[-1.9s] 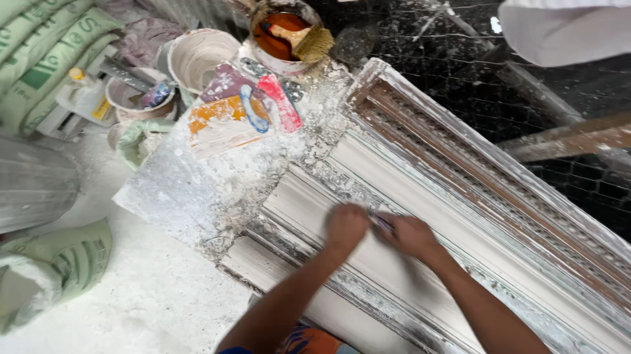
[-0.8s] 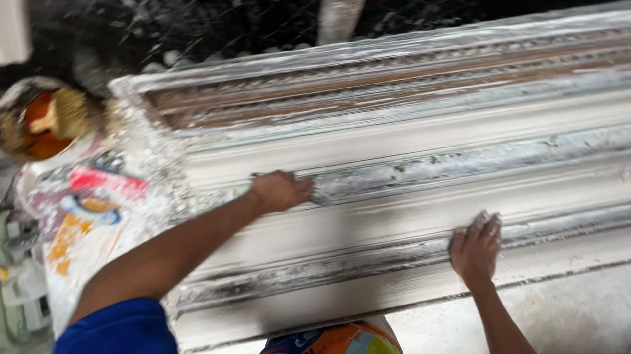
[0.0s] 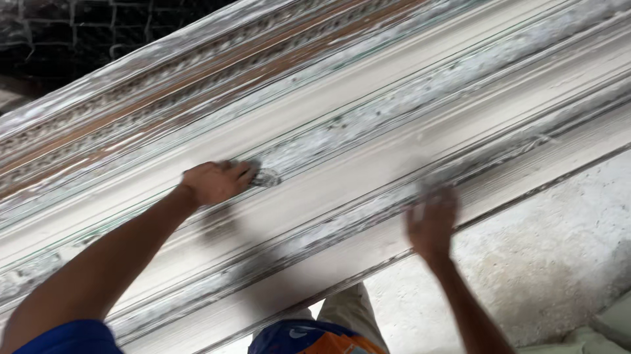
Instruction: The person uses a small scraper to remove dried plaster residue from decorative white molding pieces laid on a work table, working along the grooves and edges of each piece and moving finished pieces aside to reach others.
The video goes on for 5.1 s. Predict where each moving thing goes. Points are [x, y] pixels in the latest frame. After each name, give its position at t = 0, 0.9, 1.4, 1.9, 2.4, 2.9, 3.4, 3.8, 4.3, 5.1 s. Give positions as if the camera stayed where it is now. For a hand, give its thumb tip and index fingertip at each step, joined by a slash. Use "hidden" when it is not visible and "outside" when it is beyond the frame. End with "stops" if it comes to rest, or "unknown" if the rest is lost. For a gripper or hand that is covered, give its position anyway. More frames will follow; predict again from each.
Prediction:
small metal scraper: [254, 177] [516, 63] [580, 31] [558, 35] [548, 43] [615, 20] [627, 23] outside outside [541, 175]
left hand: [244, 185]/[258, 166] [499, 72]/[500, 57] [574, 30]/[553, 32] [547, 41]/[545, 33] [545, 40]/[548, 33] [608, 27]/[599, 16] [626, 28]/[607, 33] outside outside [561, 182]/[534, 177]
right hand: [404, 204]/[425, 179] [560, 123]/[566, 108] outside outside outside outside outside outside outside [577, 102]/[571, 100]

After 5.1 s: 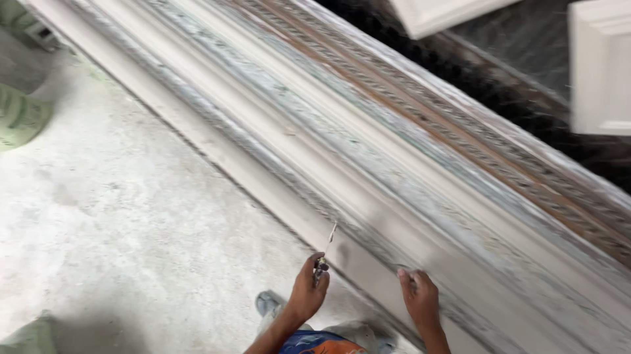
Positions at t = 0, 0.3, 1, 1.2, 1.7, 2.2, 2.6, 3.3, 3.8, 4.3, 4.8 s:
small metal scraper: [324, 256] [221, 232] [150, 96] [166, 75] [130, 45] [113, 36] [91, 23] [132, 56] [243, 144] [304, 180] [312, 187]
left hand: [325, 272]/[322, 254] [226, 250]/[213, 230] [158, 111]/[148, 103] [177, 87]/[165, 83] [141, 57]/[122, 47] [122, 43]/[107, 31] [109, 30]/[106, 34] [117, 57]/[129, 63] [227, 146]/[229, 150] [289, 184]/[292, 185] [295, 189]/[295, 190]
right hand: [402, 273]/[405, 273] [281, 214]/[282, 219] [184, 82]/[189, 65] [191, 85]/[201, 67] [183, 83]/[203, 69] [189, 86]/[211, 74] [185, 86]/[208, 75] [227, 155]/[259, 167] [225, 151]/[247, 154] [242, 253]/[248, 253] outside/[268, 352]

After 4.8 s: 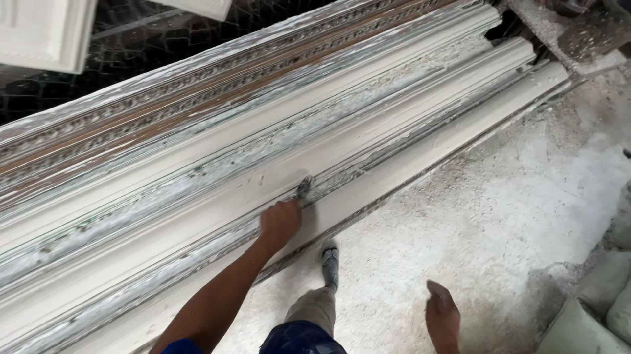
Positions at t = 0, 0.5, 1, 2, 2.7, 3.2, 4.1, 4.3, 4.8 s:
small metal scraper: [302, 192] [305, 204] [394, 152] [415, 136] [447, 126] [501, 98] [466, 101] [414, 151] [332, 300]
left hand: [298, 208]/[295, 211] [297, 224]/[299, 211] [389, 173]/[387, 171] [417, 146]/[414, 146] [447, 141]/[446, 132] [504, 112]/[501, 107] [472, 121]/[461, 102] [434, 159]/[414, 158] [346, 297]/[340, 295]
right hand: [433, 297]/[431, 283] [474, 238]/[468, 226] [455, 164]/[453, 154] [453, 141]/[465, 124] [475, 146]/[480, 127] [525, 112]/[528, 100] [516, 87]/[507, 89] [473, 101]/[464, 97] [351, 197]/[348, 200]

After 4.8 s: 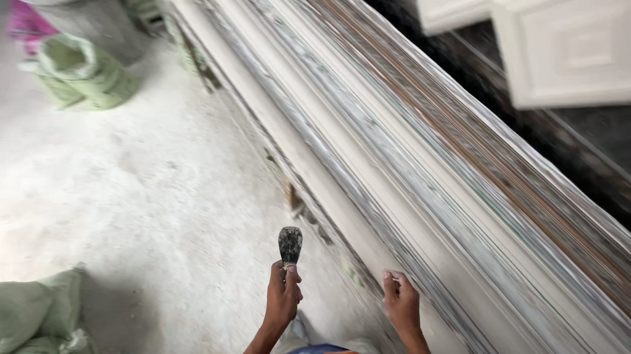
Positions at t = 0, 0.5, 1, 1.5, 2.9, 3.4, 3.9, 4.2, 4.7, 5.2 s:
small metal scraper: [289, 256] [264, 180] [289, 118] [306, 90] [301, 34] [286, 23] [284, 21] [291, 35] [284, 23] [274, 21]
left hand: [292, 268]/[293, 265] [276, 190]/[274, 191] [259, 107]/[267, 116] [270, 13]/[270, 16] [287, 36]/[288, 37] [281, 32]/[281, 34] [276, 33]/[278, 37] [282, 33]/[284, 37] [274, 26]/[278, 26] [267, 18]/[272, 19]
right hand: [387, 274]/[384, 274] [288, 206]/[297, 182] [286, 123]/[295, 112] [296, 93]/[310, 88] [301, 34]/[302, 37] [285, 21]/[291, 28] [280, 20]/[284, 23] [288, 33]/[291, 43] [282, 22]/[288, 29] [273, 22]/[277, 28]

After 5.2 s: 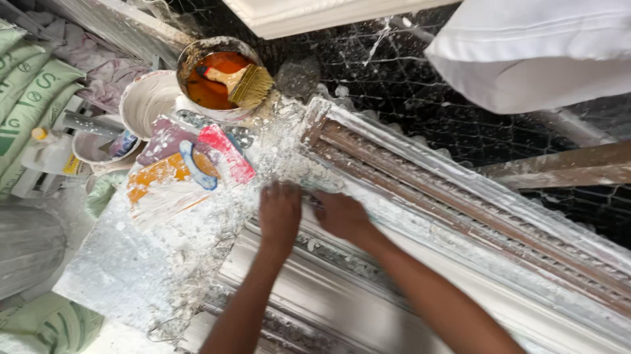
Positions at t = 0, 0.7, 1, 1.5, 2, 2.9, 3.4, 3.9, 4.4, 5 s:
small metal scraper: [310, 199] [291, 185] [343, 203] [419, 235] [383, 222] [357, 213] [411, 235] [396, 232] [400, 219] [434, 237]
left hand: [294, 199]/[297, 189] [301, 201]/[301, 197] [334, 208]/[337, 196] [400, 238]/[406, 228] [364, 215]/[369, 214] [345, 211]/[367, 217] [390, 226]/[411, 233] [381, 226]/[396, 226] [386, 214]/[384, 209] [419, 226]/[431, 232]
right hand: [317, 210]/[318, 204] [311, 205]/[299, 195] [443, 312]/[448, 297] [494, 345]/[509, 330] [487, 346]/[502, 330] [480, 342]/[497, 327] [482, 345]/[499, 330] [482, 340]/[500, 326] [486, 336]/[505, 320] [480, 340]/[500, 325]

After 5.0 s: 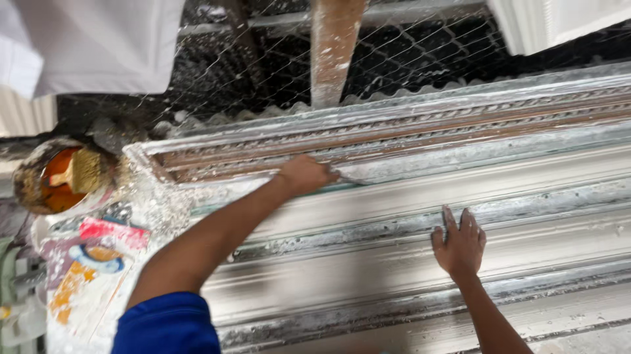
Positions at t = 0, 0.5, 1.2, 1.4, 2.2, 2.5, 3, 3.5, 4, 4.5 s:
small metal scraper: [341, 178] [417, 170] [372, 171] [455, 156] [311, 183] [416, 165] [409, 167] [346, 192] [317, 197] [380, 187]
left hand: [322, 178]/[338, 175] [400, 171]/[398, 173] [366, 171]/[380, 165] [434, 157]/[450, 152] [312, 187]/[302, 176] [405, 173]/[399, 170] [392, 176]/[391, 168] [317, 200]/[331, 188] [298, 208]/[320, 190] [361, 198]/[381, 192]
right hand: [438, 230]/[446, 207] [435, 235]/[444, 211] [414, 238]/[424, 213] [473, 216]/[479, 194] [553, 159]/[550, 141] [519, 199]/[532, 179] [518, 206]/[534, 186] [516, 207]/[535, 187] [513, 205]/[532, 184] [513, 207]/[527, 188]

